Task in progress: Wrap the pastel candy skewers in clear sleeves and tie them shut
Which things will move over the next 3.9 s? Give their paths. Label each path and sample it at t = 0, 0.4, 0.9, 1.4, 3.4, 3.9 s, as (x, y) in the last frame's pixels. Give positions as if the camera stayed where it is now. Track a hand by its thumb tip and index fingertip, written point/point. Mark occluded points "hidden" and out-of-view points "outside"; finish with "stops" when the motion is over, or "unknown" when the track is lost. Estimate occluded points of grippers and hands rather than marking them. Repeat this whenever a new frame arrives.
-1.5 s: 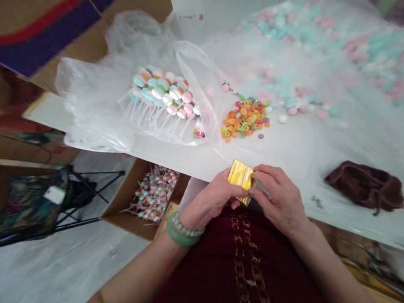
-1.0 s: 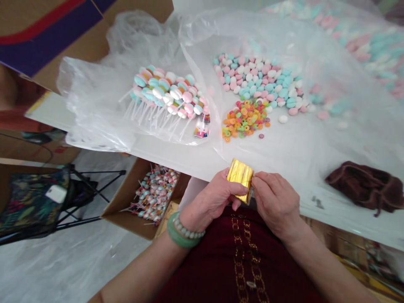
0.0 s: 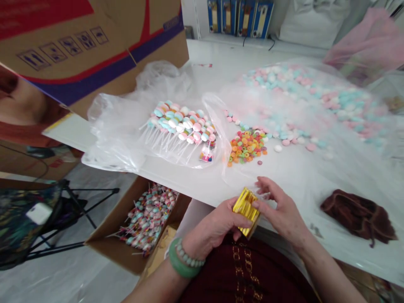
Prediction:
large bundle of gold twist ties: (247, 211) (256, 222) (224, 196) (201, 190) (217, 177) (221, 173)
large clear bag of marshmallows: (300, 122) (300, 122) (300, 122) (294, 121) (292, 120) (288, 110)
left hand: (255, 226)/(257, 210) (255, 243)/(260, 226) (225, 191)/(232, 187) (202, 183)/(207, 183) (218, 176)/(209, 161) (223, 172)/(225, 168)
right hand: (258, 198)/(258, 182) (260, 192)/(267, 204) (245, 177)/(242, 173) (225, 159)/(219, 159) (274, 152)/(280, 148) (221, 144)/(219, 141)

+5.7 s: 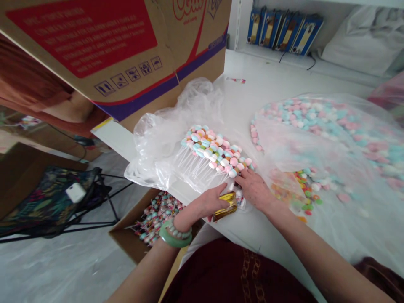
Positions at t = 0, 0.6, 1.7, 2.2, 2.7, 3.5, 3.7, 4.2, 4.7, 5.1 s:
large bundle of gold twist ties: hidden (228, 206) (239, 208) (236, 217) (239, 223) (242, 241) (249, 240) (251, 248) (267, 243) (290, 245)
stack of printed clear sleeves: (240, 198) (251, 204) (258, 190) stops
right hand: (240, 184)/(234, 181) (254, 194)/(248, 188) (249, 200)/(245, 198) (252, 206)/(248, 209) (247, 211)/(242, 210) (253, 233)/(251, 236) (263, 234)/(263, 235) (266, 249)/(264, 247) (296, 244)/(299, 251) (326, 253)/(334, 264)

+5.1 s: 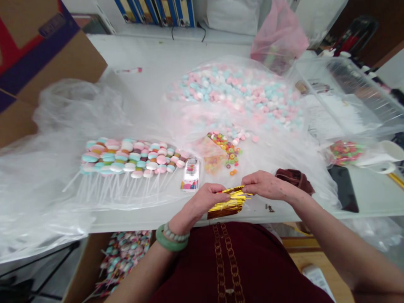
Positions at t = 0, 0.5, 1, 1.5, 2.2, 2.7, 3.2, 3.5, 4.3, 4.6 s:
large bundle of gold twist ties: (227, 202) (227, 201) (224, 206) (261, 164) (266, 169) (273, 163) (268, 170) stops
small bunch of gold twist ties: hidden hidden (245, 188) (316, 157) (316, 142) (292, 159) hidden hidden (168, 202) (181, 198)
left hand: (231, 198)/(229, 202) (232, 197)/(229, 200) (231, 197)/(225, 200) (264, 158)/(263, 158) (271, 161)/(268, 165) (270, 162)/(273, 156) (218, 202)/(222, 203) (201, 200)/(206, 203) (153, 191)/(161, 185) (177, 165)/(180, 159)
right hand: (244, 192)/(250, 195) (246, 197)/(253, 200) (254, 189)/(262, 194) (313, 164)/(310, 171) (312, 151)/(309, 161) (289, 168)/(289, 177) (230, 198)/(226, 200) (208, 195)/(208, 198) (182, 190)/(183, 192) (187, 188)/(185, 191)

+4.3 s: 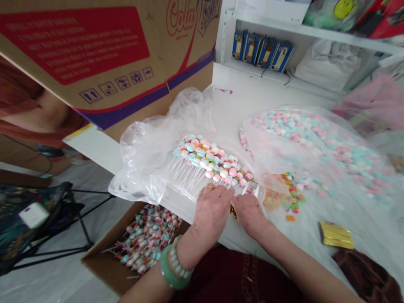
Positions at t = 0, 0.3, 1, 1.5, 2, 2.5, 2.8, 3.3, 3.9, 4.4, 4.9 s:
small bunch of gold twist ties: (234, 210) (236, 210) (240, 206) (234, 198) (233, 199) (236, 195) (237, 194) (233, 197) stops
clear printed candy sleeve: hidden hidden hidden hidden hidden hidden hidden hidden (247, 200) (245, 207) (233, 209)
pile of pastel candy skewers: (212, 162) (207, 160) (199, 156) stops
left hand: (230, 195)/(234, 192) (247, 180)/(248, 175) (222, 170)/(225, 160) (228, 189)/(229, 190) (225, 204)/(226, 204) (234, 202)/(233, 195) (232, 201)/(233, 199) (226, 203)/(230, 202) (229, 205)/(233, 201) (244, 202)/(247, 212) (233, 200)/(233, 198)
right hand: (237, 203)/(235, 205) (240, 203)/(236, 205) (243, 202)/(237, 195) (234, 191)/(234, 192) (239, 189)/(233, 191) (261, 177)/(257, 176) (252, 176)/(249, 179) (246, 175)/(243, 178) (249, 205)/(247, 197) (257, 215)/(247, 210) (237, 206)/(241, 212)

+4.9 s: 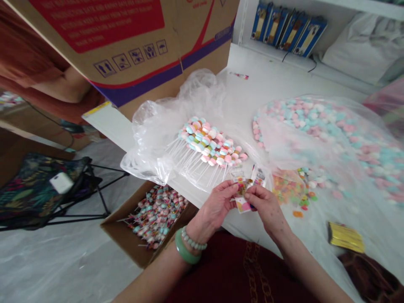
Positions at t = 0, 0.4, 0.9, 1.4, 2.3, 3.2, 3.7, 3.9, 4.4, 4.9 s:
clear printed candy sleeve: (241, 197) (231, 194) (221, 190) (201, 181) (219, 170) (221, 170) (221, 169) (224, 170) (226, 175) (228, 176)
left hand: (242, 188)/(242, 187) (234, 184)/(232, 187) (220, 178)/(220, 186) (194, 172)/(194, 175) (209, 166)/(211, 166) (211, 166)/(212, 167) (212, 165)/(212, 166) (214, 166)/(216, 166) (223, 164)/(223, 167) (222, 166)/(221, 171)
right hand: (245, 195)/(248, 201) (232, 193)/(238, 199) (228, 189)/(231, 201) (212, 171)/(216, 174) (260, 209)/(256, 210) (267, 209)/(263, 204) (271, 211)/(267, 206) (271, 211)/(265, 206) (265, 211)/(260, 210) (262, 212)/(258, 217)

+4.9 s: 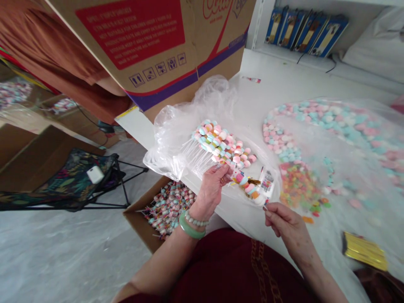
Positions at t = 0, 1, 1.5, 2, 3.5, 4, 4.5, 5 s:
clear printed candy sleeve: (235, 174) (244, 182) (245, 183) (244, 182) (241, 178) (246, 179) stops
left hand: (230, 165)/(229, 169) (243, 175)/(245, 175) (244, 174)/(246, 176) (248, 176)/(248, 178) (240, 168)/(240, 168) (248, 173)/(243, 174) stops
right hand: (267, 212)/(263, 216) (254, 213)/(253, 218) (258, 213)/(255, 215) (257, 209)/(255, 216) (261, 207)/(259, 207) (262, 203)/(261, 207) (263, 204)/(260, 203) (258, 205)/(258, 206)

